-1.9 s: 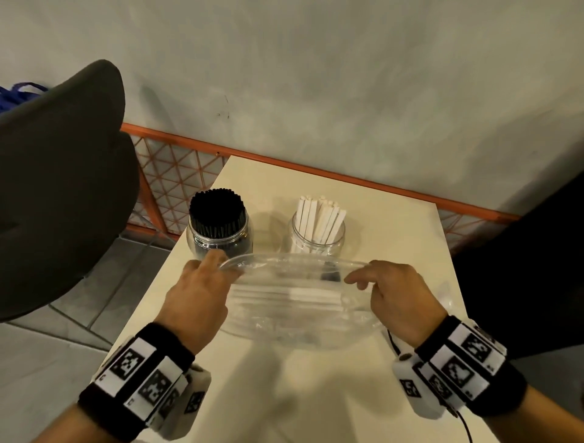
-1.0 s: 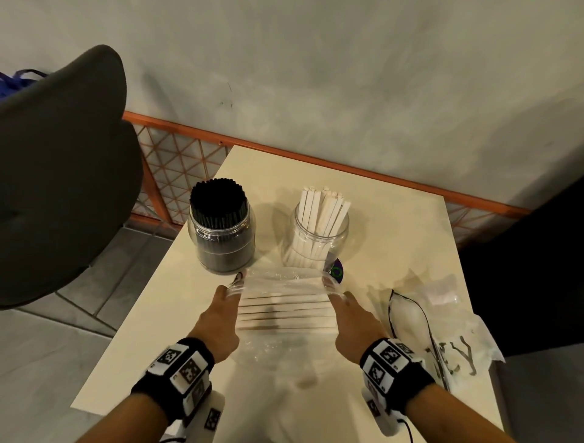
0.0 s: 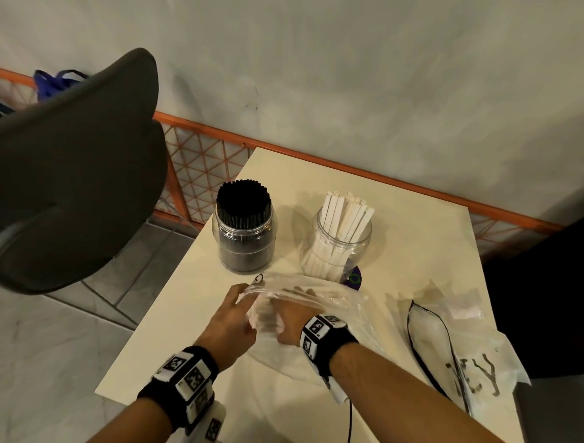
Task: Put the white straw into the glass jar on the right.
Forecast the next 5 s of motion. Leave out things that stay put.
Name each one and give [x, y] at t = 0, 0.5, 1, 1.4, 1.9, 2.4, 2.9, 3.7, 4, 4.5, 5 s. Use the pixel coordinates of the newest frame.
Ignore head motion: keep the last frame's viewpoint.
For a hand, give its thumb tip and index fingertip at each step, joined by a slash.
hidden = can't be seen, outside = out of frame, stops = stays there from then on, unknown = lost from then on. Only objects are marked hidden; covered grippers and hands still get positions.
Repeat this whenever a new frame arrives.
bunch of white wrapped straws: [265, 314] [275, 316] [340, 229] [366, 190] [332, 220] hidden hidden hidden hidden hidden hidden
bunch of white wrapped straws: hidden hidden hidden hidden hidden hidden hidden [271, 318] [281, 315] [410, 164] [356, 204]
left hand: [248, 328]/[268, 289] [248, 324]/[261, 279] [246, 321]/[259, 283] [248, 320]/[263, 282] [250, 322]/[262, 284] [248, 324]/[268, 281] [244, 336]/[268, 290] [247, 332]/[271, 287] [253, 322]/[270, 282] [250, 316]/[263, 271] [250, 320]/[263, 277]
right hand: [279, 335]/[272, 302] [275, 325]/[274, 309] [318, 219]/[330, 195] [351, 172]/[364, 155] [334, 202]/[338, 180] [289, 289]/[277, 307] [270, 350]/[265, 312] [281, 324]/[269, 308] [265, 328]/[263, 314] [394, 127]/[412, 123] [346, 175]/[358, 162]

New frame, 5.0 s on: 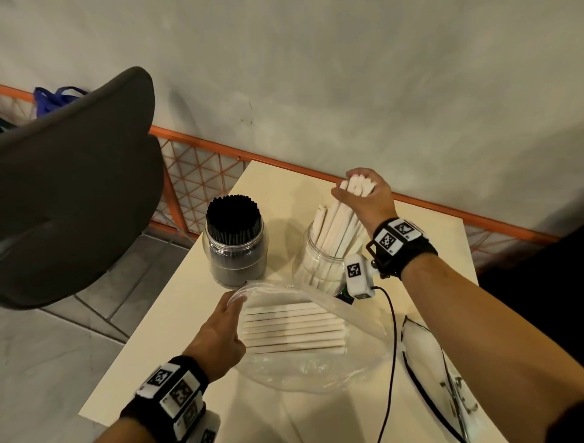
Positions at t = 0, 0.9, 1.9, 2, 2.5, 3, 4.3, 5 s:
bunch of white wrapped straws: [345, 219] [329, 238] hidden hidden hidden hidden hidden hidden
bunch of white wrapped straws: hidden hidden hidden hidden hidden [268, 329] [339, 228] [325, 240]
left hand: [237, 339]/[252, 294] [237, 336]/[257, 294] [242, 340]/[263, 289] [245, 342]/[264, 291] [242, 349]/[265, 297] [237, 342]/[256, 294] [238, 335]/[259, 291] [239, 335]/[260, 290]
right hand: [334, 191]/[346, 178] [328, 227]/[332, 203] [277, 323]/[262, 336] [275, 342]/[263, 332] [269, 348]/[266, 341] [258, 341]/[258, 333] [325, 210]/[334, 192] [322, 220]/[322, 199]

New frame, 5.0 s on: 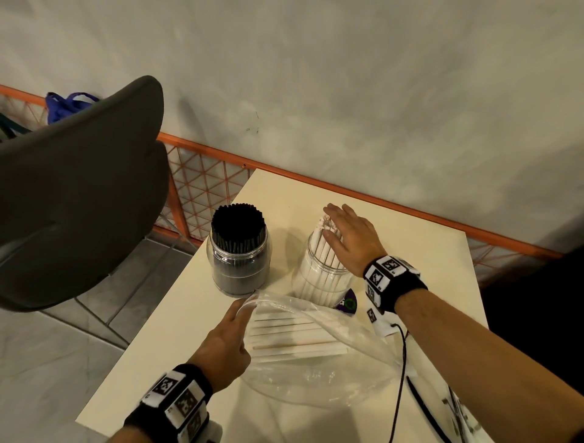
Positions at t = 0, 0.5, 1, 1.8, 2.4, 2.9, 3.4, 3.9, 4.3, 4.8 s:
bunch of white wrapped straws: hidden hidden hidden [262, 328] [289, 319] [291, 326] [367, 201] [353, 212] [334, 248] hidden
left hand: [240, 345]/[263, 299] [242, 347]/[263, 300] [249, 355]/[275, 299] [237, 346]/[257, 300] [239, 346]/[259, 297] stops
right hand: [326, 231]/[326, 210] [326, 221]/[318, 207] [276, 327]/[275, 315] [277, 335]/[264, 325] [269, 333]/[274, 331] [269, 319]/[274, 319] [356, 176]/[369, 171] [341, 185]/[351, 181] [335, 200]/[344, 179] [324, 214]/[321, 192]

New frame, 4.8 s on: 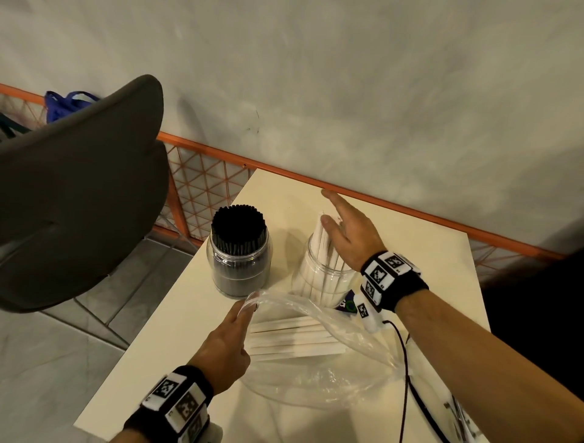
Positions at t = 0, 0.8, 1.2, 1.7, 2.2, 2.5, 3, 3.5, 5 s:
bunch of white wrapped straws: hidden hidden hidden hidden hidden hidden [283, 328] [386, 206] hidden
left hand: [240, 346]/[262, 301] [241, 346]/[265, 301] [243, 348]/[265, 298] [252, 354]/[278, 305] [255, 359]/[281, 308] [250, 359]/[277, 310] [246, 348]/[265, 299] [238, 350]/[266, 301] [241, 350]/[265, 302]
right hand: [326, 216]/[323, 194] [327, 236]/[330, 207] [322, 232]/[312, 224] [275, 363]/[268, 333] [272, 369]/[271, 340] [277, 349]/[277, 334] [280, 334]/[270, 326] [373, 168]/[395, 172] [310, 245]/[309, 226]

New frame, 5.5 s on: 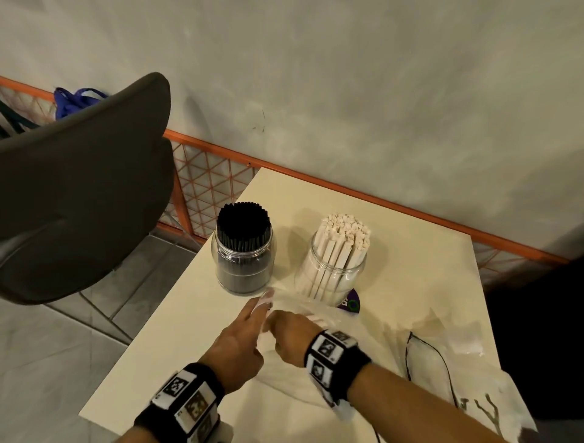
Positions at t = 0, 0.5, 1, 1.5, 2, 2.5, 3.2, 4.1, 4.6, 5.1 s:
clear plastic packaging bag: [318, 347] [317, 351] [306, 346] [312, 350] [317, 346] [319, 352] stops
bunch of white wrapped straws: [297, 326] [297, 317] [297, 308] [285, 326] [363, 234] [361, 213] [350, 231] [336, 254] hidden hidden
left hand: [251, 349]/[276, 301] [250, 354]/[279, 301] [243, 342]/[263, 291] [246, 347]/[264, 291] [241, 343]/[264, 290] [245, 344]/[269, 295] [245, 345]/[269, 295] [251, 345]/[272, 295] [247, 344]/[268, 294] [248, 342]/[269, 294]
right hand: [281, 339]/[266, 330] [275, 354]/[275, 345] [273, 321]/[275, 318] [270, 325]/[271, 320] [354, 215]/[353, 211] [350, 197]/[352, 190] [338, 217]/[341, 211] [336, 217]/[333, 199] [325, 241]/[328, 217] [317, 241]/[328, 220]

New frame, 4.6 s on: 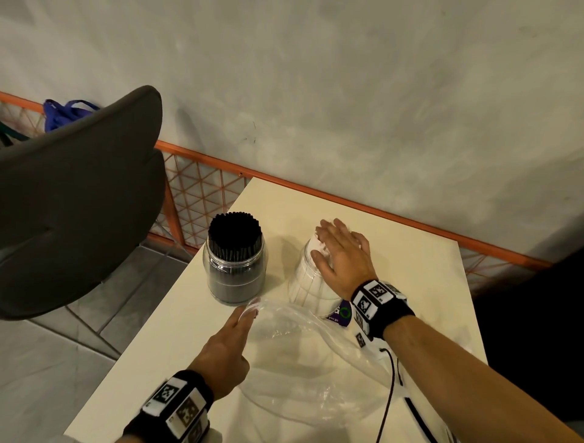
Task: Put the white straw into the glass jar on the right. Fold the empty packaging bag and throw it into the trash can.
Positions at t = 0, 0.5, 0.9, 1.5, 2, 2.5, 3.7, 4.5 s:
clear plastic packaging bag: [310, 364] [312, 360] [315, 359] [292, 346] [315, 355] [359, 379] [355, 348] [393, 365]
left hand: [239, 354]/[260, 304] [240, 352]/[261, 304] [240, 350]/[263, 301] [244, 323]/[253, 300] [263, 382]/[273, 322] [275, 338]/[281, 351] [346, 293]/[362, 303] [365, 348]/[354, 319]
right hand: [315, 250]/[318, 226] [308, 249]/[319, 228] [309, 245]/[305, 232] [336, 380]/[327, 375] [359, 361]/[357, 343] [447, 353]/[438, 347] [366, 363]/[354, 340] [407, 361]/[416, 347]

